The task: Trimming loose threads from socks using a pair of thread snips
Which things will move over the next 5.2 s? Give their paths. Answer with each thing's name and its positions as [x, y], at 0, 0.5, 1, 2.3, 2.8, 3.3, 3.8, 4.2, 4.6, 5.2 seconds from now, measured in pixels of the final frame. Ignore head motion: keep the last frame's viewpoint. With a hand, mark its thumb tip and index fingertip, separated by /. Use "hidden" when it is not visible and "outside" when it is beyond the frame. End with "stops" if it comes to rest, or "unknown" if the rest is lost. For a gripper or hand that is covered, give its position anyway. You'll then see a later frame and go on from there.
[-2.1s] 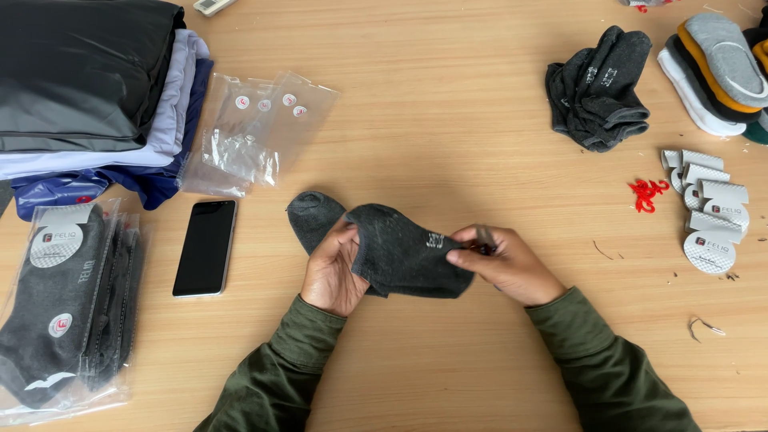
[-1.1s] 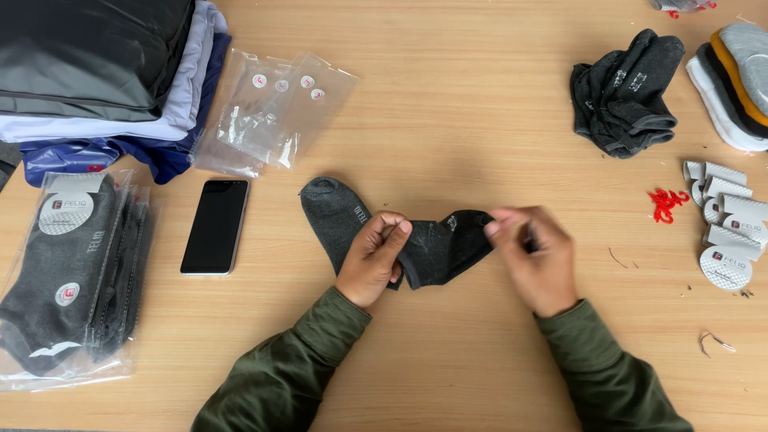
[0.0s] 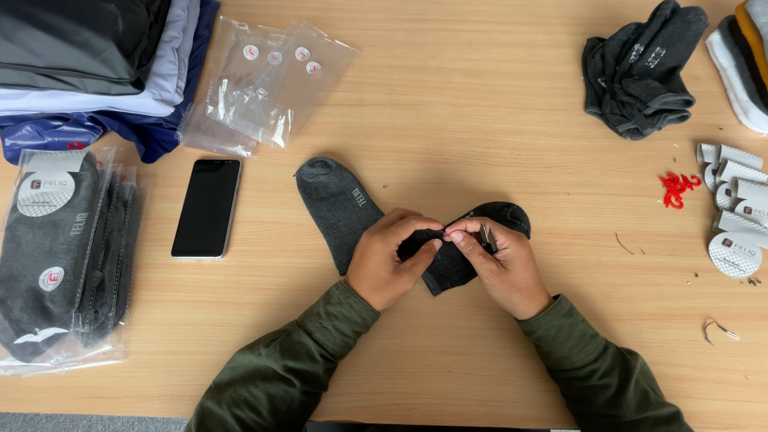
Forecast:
dark gray ankle sock: [451, 254] [452, 256] [468, 238] [466, 239] [467, 236] [465, 237] [464, 244] stops
blue thread snips: [488, 239] [473, 254] [462, 252] [458, 240] [453, 250] [449, 250] [453, 247] [453, 239] [453, 247] [451, 251]
left hand: [437, 240]/[444, 223] [427, 238]/[433, 234] [416, 235]/[421, 234] [426, 238]/[431, 227] [420, 229]/[421, 228] [423, 229]/[423, 231] [407, 214]/[408, 217] [416, 239]/[425, 232] [416, 237]/[418, 233] [416, 233]/[417, 234]
right hand: [452, 228]/[446, 228] [462, 231]/[436, 221] [446, 252]/[441, 229] [450, 246]/[441, 225] [443, 250]/[435, 229] [440, 246]/[428, 232] [444, 248]/[431, 234] [449, 247]/[437, 232] [445, 249]/[436, 232] [439, 251]/[427, 235]

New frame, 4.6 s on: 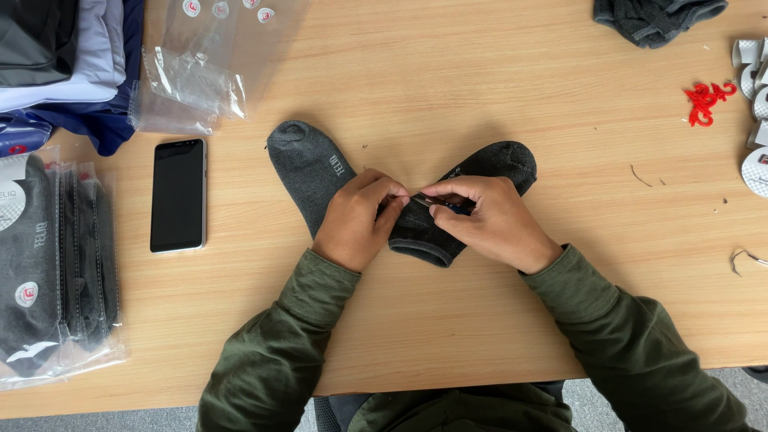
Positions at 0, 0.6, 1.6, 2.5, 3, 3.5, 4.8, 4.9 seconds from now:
dark gray ankle sock: [456, 197] [454, 200] [453, 211] [447, 179] [457, 184] [450, 197] [456, 185] [461, 183]
blue thread snips: [444, 205] [442, 211] hidden [569, 148] [566, 138] [483, 175] [566, 145] [568, 148]
left hand: [404, 198]/[406, 194] [403, 194]/[405, 194] [354, 164]/[346, 169] [378, 173]/[380, 156] [389, 185]/[379, 167] [430, 213]/[435, 198] [388, 176]/[367, 186] [411, 198]/[381, 167]
right hand: [436, 209]/[424, 191] [428, 212]/[414, 196] [468, 162]/[461, 149] [533, 148]/[529, 146] [529, 139]/[528, 138] [463, 171]/[451, 172] [521, 164]/[526, 147] [518, 166]/[523, 150]

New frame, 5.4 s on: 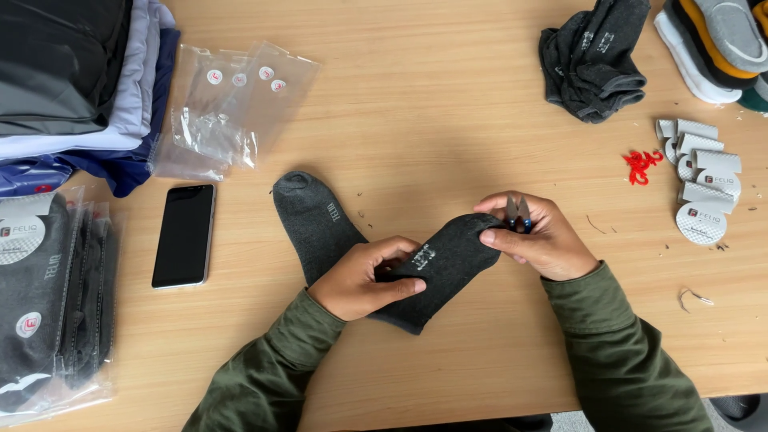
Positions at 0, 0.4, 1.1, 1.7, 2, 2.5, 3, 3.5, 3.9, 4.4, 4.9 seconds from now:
dark gray ankle sock: [442, 266] [416, 279] [405, 296] [397, 295] [393, 299] [393, 299] [396, 299] [395, 299] [396, 295] [395, 291] [455, 238]
blue thread snips: [518, 217] [506, 220] [459, 233] [442, 267] [439, 279] [436, 277] [437, 277] [436, 278] [448, 271] [463, 238] [517, 218]
left hand: [421, 280]/[429, 258] [406, 275]/[412, 272] [417, 245]/[419, 233] [403, 237]/[407, 237] [400, 238]/[407, 237] [406, 239]/[406, 240] [409, 244]/[409, 244] [409, 246]/[408, 246] [401, 236]/[401, 237] [362, 200]/[371, 228] [419, 253]/[408, 235]
right hand: [484, 234]/[481, 208] [469, 229]/[465, 220] [429, 242]/[422, 230] [434, 242]/[405, 236] [427, 253]/[401, 257] [424, 253]/[402, 257] [422, 252]/[405, 256] [422, 255]/[404, 257] [434, 243]/[405, 246] [435, 248]/[441, 236] [503, 205]/[517, 211]

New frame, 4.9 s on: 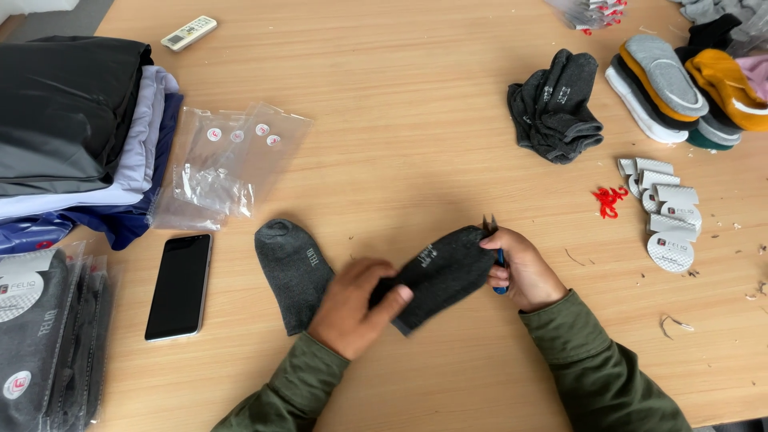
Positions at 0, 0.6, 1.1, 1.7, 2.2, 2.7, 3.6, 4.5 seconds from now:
dark gray ankle sock: [439, 276] [464, 281] [405, 264] [412, 295] [409, 297] [261, 323] [344, 296] [408, 259]
blue thread snips: [496, 254] [527, 235] [518, 247] [515, 220] [510, 223] [526, 233] stops
left hand: [406, 291]/[395, 275] [422, 312]/[416, 266] [345, 267]/[354, 254] [390, 296]/[402, 280] [369, 285]/[376, 255] [264, 251]/[260, 252] [333, 249]/[336, 241] [349, 248]/[359, 235]
right hand: [483, 243]/[496, 248] [527, 256]/[536, 265] [504, 242]/[492, 227] [514, 231]/[521, 203] [513, 230]/[502, 202] [423, 264]/[388, 266] [441, 204]/[428, 198] [461, 238]/[456, 229]

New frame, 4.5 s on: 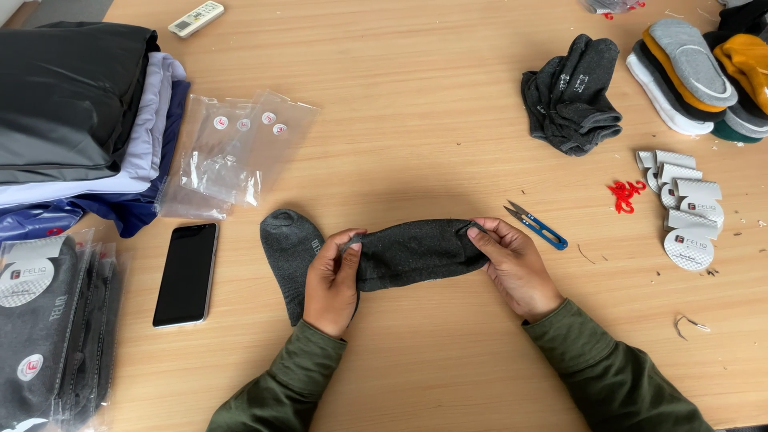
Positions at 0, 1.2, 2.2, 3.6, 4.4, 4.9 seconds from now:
dark gray ankle sock: [414, 252] [405, 247] [370, 269] [423, 248] [411, 258] [416, 274]
left hand: [354, 241]/[364, 227] [401, 273]/[399, 256] [411, 286]/[416, 281] [378, 265]/[366, 258] [403, 285]/[386, 283] [391, 262]/[403, 256]
right hand: [469, 231]/[464, 222] [470, 247]/[447, 232] [442, 277]/[449, 290] [478, 240]/[483, 215] [442, 274]/[436, 262] [453, 263]/[450, 244]

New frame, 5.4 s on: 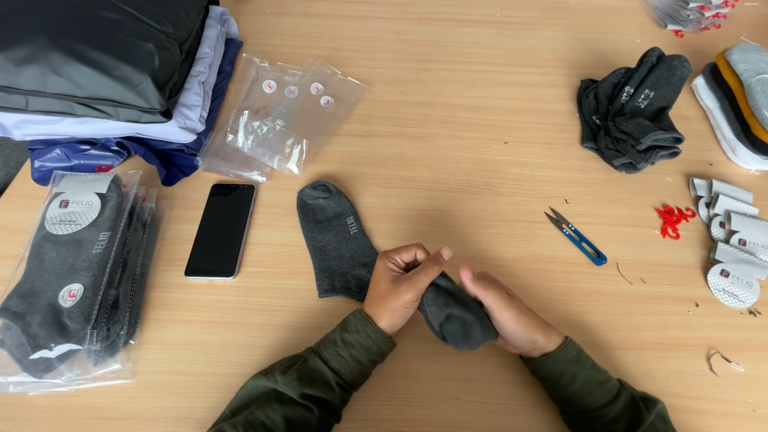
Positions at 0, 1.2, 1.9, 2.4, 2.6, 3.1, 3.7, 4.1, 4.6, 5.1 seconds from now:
dark gray ankle sock: [454, 310] [468, 273] [488, 263] [443, 246] [434, 241] [444, 245] [433, 244] [427, 238] [426, 236] [436, 243]
left hand: [447, 248]/[435, 279] [416, 245]/[431, 233] [472, 303]/[472, 297] [401, 237]/[396, 245] [393, 233]/[388, 239] [419, 243]/[411, 242] [402, 234]/[396, 235] [392, 230]/[386, 232] [392, 227]/[385, 232] [411, 238]/[405, 243]
right hand: [473, 267]/[452, 303] [499, 265]/[458, 255] [541, 248]/[497, 244] [483, 239]/[458, 237] [487, 242]/[475, 237] [465, 265]/[466, 238] [541, 213]/[537, 225] [501, 240]/[487, 243] [503, 237]/[485, 242] [440, 284]/[452, 253]

